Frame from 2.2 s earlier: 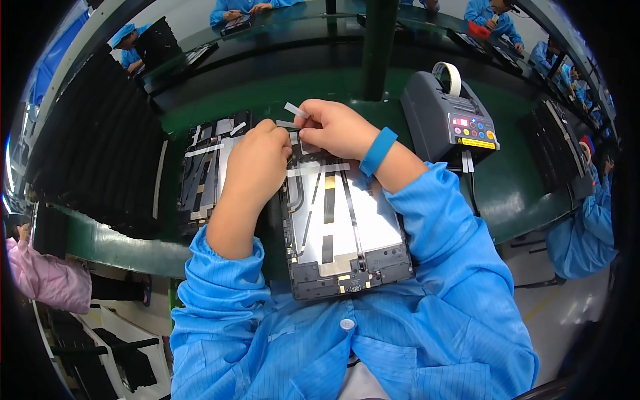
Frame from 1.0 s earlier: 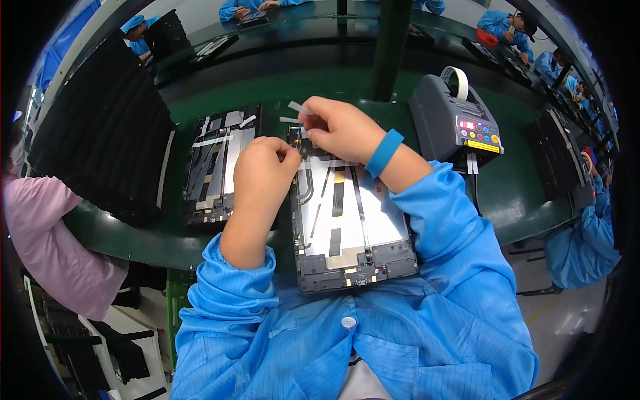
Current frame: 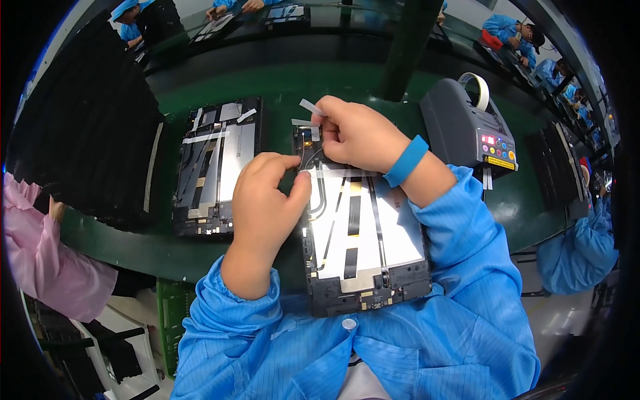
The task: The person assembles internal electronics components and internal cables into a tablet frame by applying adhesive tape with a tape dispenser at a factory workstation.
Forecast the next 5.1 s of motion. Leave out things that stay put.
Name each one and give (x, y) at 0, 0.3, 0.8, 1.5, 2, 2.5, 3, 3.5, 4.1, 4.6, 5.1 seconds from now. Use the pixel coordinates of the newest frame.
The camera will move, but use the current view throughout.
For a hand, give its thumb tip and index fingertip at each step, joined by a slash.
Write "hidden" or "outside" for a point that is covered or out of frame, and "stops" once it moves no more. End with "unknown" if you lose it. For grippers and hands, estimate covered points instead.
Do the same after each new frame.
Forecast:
white tape strip: (301, 123) (285, 126) (286, 132) (296, 133) (296, 132) (299, 133) (309, 133) (290, 153) (315, 151) (318, 157) (317, 156)
white tape strip: (311, 107) (294, 114) (293, 115) (304, 116) (306, 114) (303, 113) (313, 114) (314, 117) (314, 120) (315, 128) (305, 130)
left hand: (301, 177)/(296, 164) (303, 177)/(301, 167) (303, 182)/(298, 176) (303, 180)/(300, 172) (301, 181)/(295, 173) (302, 182)/(298, 175) (302, 182)/(304, 163) (306, 184)/(303, 163) (317, 198)/(302, 168) (315, 197)/(306, 163) (315, 194)/(307, 161)
right hand: (329, 140)/(320, 124) (316, 141)/(306, 122) (315, 146)/(306, 132) (319, 148)/(314, 134) (315, 148)/(315, 134) (314, 147)/(318, 131) (322, 153)/(327, 132) (307, 163)/(308, 152) (312, 139)/(316, 144) (321, 143)/(330, 141) (334, 149)/(316, 137)

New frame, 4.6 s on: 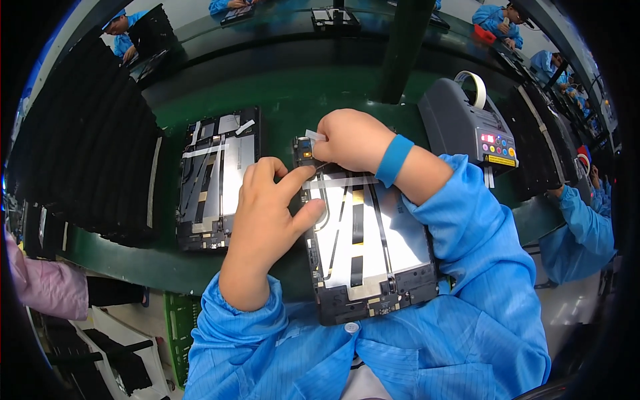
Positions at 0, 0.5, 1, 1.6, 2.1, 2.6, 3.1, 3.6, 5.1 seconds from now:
tablet frame with silver panel: (364, 226) (364, 226) (364, 226) (364, 226) (346, 225) (344, 251) (350, 252) (347, 252) (215, 165)
white tape strip: (318, 166) (318, 166) (316, 151) (316, 151) hidden hidden hidden hidden (180, 106)
white tape strip: (314, 136) (303, 139) (320, 157) (387, 253) (397, 185) (395, 174) (378, 178) (360, 175) (251, 81)
left hand: (317, 206)/(306, 173) (317, 204)/(308, 171) (313, 201)/(310, 171) (399, 274)/(389, 265) (388, 167)/(395, 151) (373, 202)/(374, 182) (367, 199)/(369, 178) (359, 184)/(360, 173) (129, 202)/(159, 155)
right hand: (321, 151)/(329, 149) (334, 157)/(315, 146) (344, 175)/(324, 165) (413, 266)/(413, 257) (391, 234)/(400, 193) (404, 229)/(413, 188) (398, 190)/(397, 180) (378, 177)/(385, 176) (249, 206)/(281, 142)

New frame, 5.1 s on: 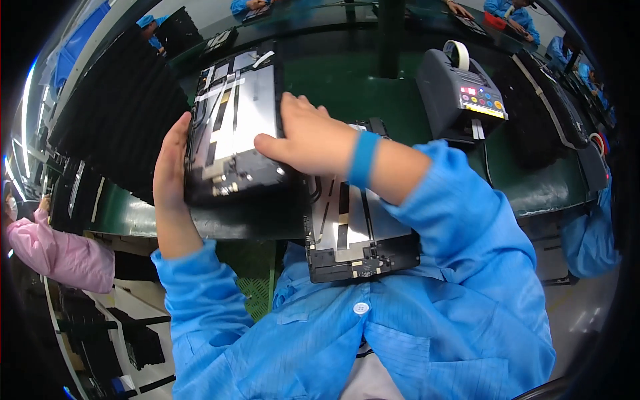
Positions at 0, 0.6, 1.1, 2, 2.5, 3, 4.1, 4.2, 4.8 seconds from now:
tablet frame with silver panel: (358, 208) (358, 208) (364, 196) (379, 193) stops
white tape strip: (209, 78) (219, 95) hidden hidden hidden hidden hidden hidden hidden
white tape strip: (263, 59) (259, 87) stops
white tape strip: hidden hidden (471, 129) (378, 216) (352, 163) (330, 122) (347, 144) (351, 139) (352, 141)
white tape strip: hidden hidden (476, 131) (403, 175) (345, 116) (329, 103) (343, 117) (344, 111) (346, 121)
left hand: (165, 143)/(192, 117) (183, 153)/(184, 138) (315, 218)/(303, 176) (368, 214)/(366, 213) (330, 169)/(328, 151) (329, 171)/(331, 156) (330, 168)/(334, 151) stops
right hand: (258, 145)/(289, 105) (283, 164)/(291, 120) (482, 130)/(471, 142) (393, 198)/(391, 194) (356, 145)/(345, 124) (344, 140)/(335, 120) (344, 136)/(348, 135) (346, 132)/(350, 135) (347, 136)/(358, 133)

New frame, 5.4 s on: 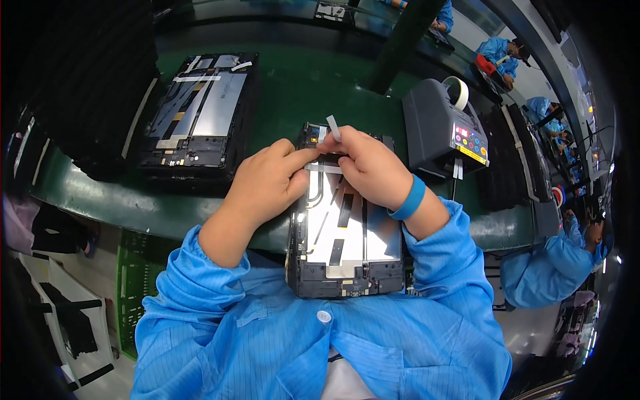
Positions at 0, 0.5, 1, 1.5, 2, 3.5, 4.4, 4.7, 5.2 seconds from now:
tablet frame with silver panel: (349, 212) (349, 212) (349, 212) (349, 212) (338, 228) (330, 229) (340, 228) (222, 91) (196, 98)
white tape strip: (323, 138) (324, 140) (324, 142) (324, 142) hidden hidden (321, 151) (211, 26) (194, 51)
white tape strip: (334, 128) (327, 137) (331, 213) (403, 225) (378, 203) (356, 162) (381, 159) (284, 27) (245, 52)
left hand: (301, 174)/(313, 155) (298, 175)/(312, 155) (330, 235)/(330, 220) (382, 222)/(395, 197) (366, 184)/(375, 170) (360, 173)/(351, 164) (263, 304)/(268, 200) (82, 104)/(165, 68) (102, 94)/(158, 80)
right hand: (347, 160)/(329, 146) (347, 166)/(332, 152) (340, 238)/(338, 222) (407, 238)/(410, 232) (370, 252)/(382, 209) (363, 169)/(371, 170) (378, 275)/(395, 206) (240, 108)/(294, 73) (205, 107)/(247, 87)

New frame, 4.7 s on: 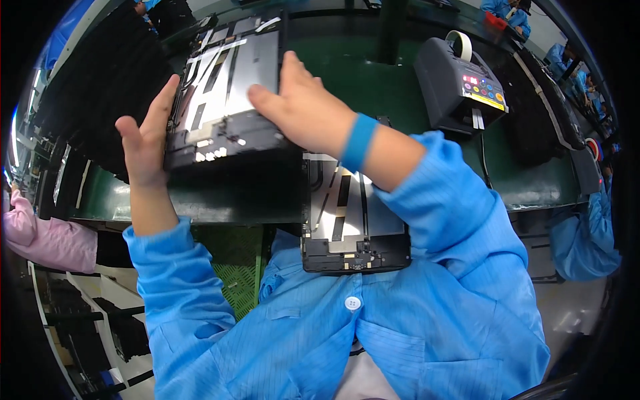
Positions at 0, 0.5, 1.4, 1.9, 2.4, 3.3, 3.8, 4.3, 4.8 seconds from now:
tablet frame with silver panel: (230, 88) (215, 101) stops
tablet frame with silver panel: (354, 200) (354, 200) (354, 200) (354, 200) (354, 200) (348, 183) (347, 165) (336, 176) (340, 168)
white tape strip: (206, 40) (203, 63) (198, 66) hidden hidden hidden hidden hidden hidden
white tape strip: (267, 24) (248, 53) (245, 58) stops
left hand: (114, 121)/(181, 82) (131, 115)/(180, 95) (126, 142)/(158, 117) (214, 204)/(218, 177) (263, 275)/(264, 275) (308, 250)/(314, 252) (306, 228)/(314, 238) (299, 254)/(308, 246) (299, 239)/(295, 236)
right hand: (247, 97)/(293, 60) (224, 107)/(261, 83) (244, 111)/(265, 86) (525, 398)/(536, 379) (473, 296)/(472, 286) (389, 146)/(382, 138) (384, 198)/(378, 187) (386, 200)/(381, 191) (376, 223)/(371, 211)

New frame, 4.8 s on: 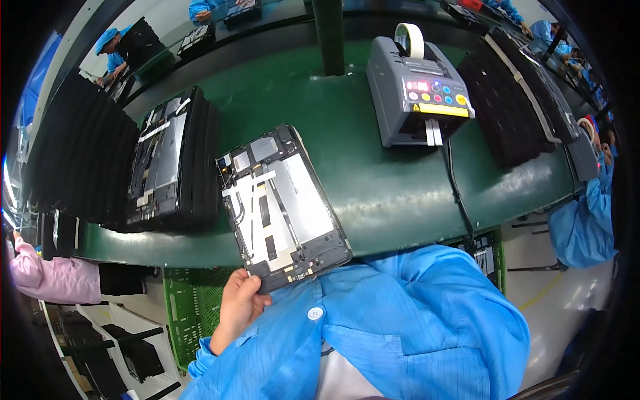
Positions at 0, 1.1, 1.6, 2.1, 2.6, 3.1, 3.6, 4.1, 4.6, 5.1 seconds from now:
tablet frame with silver panel: (280, 207) (295, 212) (296, 215) (285, 221) stops
pair of white tape strips: (433, 133) (433, 133) (433, 133) (398, 181) (269, 295) (258, 256) (224, 156) (212, 163) (212, 176) (212, 157)
left hand: (253, 276)/(251, 273) (262, 277)/(253, 245) (262, 277)/(253, 244) (252, 286)/(230, 249) (287, 299)/(278, 289) (247, 254)/(242, 232) (249, 193)/(242, 180) (248, 195)/(244, 184) stops
right hand: (344, 245)/(339, 231) (438, 171)/(423, 171) (440, 142)/(417, 148) (402, 197)/(396, 203) (290, 295)/(294, 289) (274, 249)/(279, 239) (256, 173)/(240, 155) (242, 162)/(229, 159) (245, 176)/(230, 170) (246, 170)/(240, 159)

